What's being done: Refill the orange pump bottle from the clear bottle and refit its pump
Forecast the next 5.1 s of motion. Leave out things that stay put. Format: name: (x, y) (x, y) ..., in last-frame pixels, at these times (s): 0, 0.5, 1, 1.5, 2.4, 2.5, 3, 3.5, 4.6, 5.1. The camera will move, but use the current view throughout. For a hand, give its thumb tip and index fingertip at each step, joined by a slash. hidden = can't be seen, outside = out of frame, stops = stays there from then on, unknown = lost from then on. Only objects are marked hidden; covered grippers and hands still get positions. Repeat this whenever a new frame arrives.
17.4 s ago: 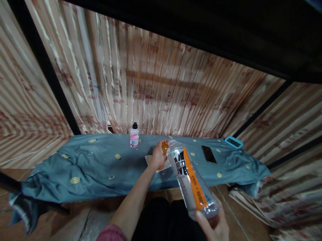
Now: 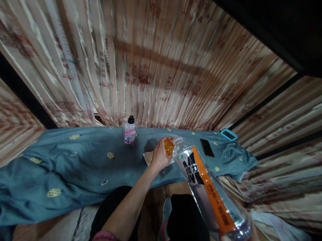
clear plastic bottle with orange and silver label: hidden hidden (206, 190) (201, 183) (193, 201) (184, 204) (139, 200) (129, 156) (125, 156) (126, 157)
orange pump head with white tube: hidden hidden hidden hidden (199, 167) (199, 167) (199, 167) (199, 167) (192, 158) (249, 189)
left hand: (173, 152)/(168, 138) (171, 151)/(168, 138) (171, 151)/(168, 137) (171, 152)/(168, 137) (173, 203)/(171, 169) (178, 223)/(173, 182) (147, 216)/(131, 192) (135, 165)/(125, 154) (131, 165)/(122, 156) (129, 177)/(112, 163)

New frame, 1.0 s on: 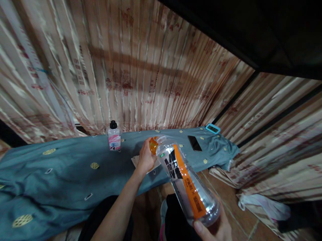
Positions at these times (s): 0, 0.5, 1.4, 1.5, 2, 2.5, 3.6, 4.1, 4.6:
clear plastic bottle with orange and silver label: (187, 181) (186, 176) (174, 190) (164, 194) (120, 200) (113, 162) (110, 164) stops
orange pump head with white tube: hidden hidden (184, 162) (184, 162) (184, 162) (184, 162) (181, 155) (232, 175) (212, 130)
left hand: (158, 151)/(154, 138) (158, 152)/(154, 138) (156, 200)/(156, 168) (161, 219)/(159, 180) (131, 219)/(115, 198) (123, 171)/(110, 162) (119, 172)/(107, 164) (117, 185)/(96, 173) unknown
right hand: (198, 215)/(205, 190) (199, 208)/(199, 191) (203, 223)/(184, 201) (195, 228)/(174, 204) (154, 222)/(139, 208) (167, 208)/(166, 196) (179, 156)/(182, 157) (228, 171)/(225, 171) (212, 128)/(208, 127)

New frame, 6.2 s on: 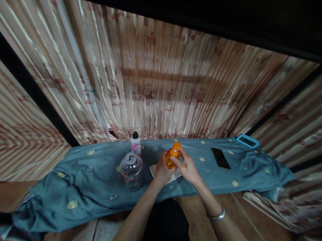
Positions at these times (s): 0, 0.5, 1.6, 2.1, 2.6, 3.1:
right hand: (171, 157)/(172, 151) (170, 157)/(172, 152) (169, 158)/(171, 149) (169, 156)/(171, 151) (168, 155)/(171, 148) (174, 162)/(177, 158)

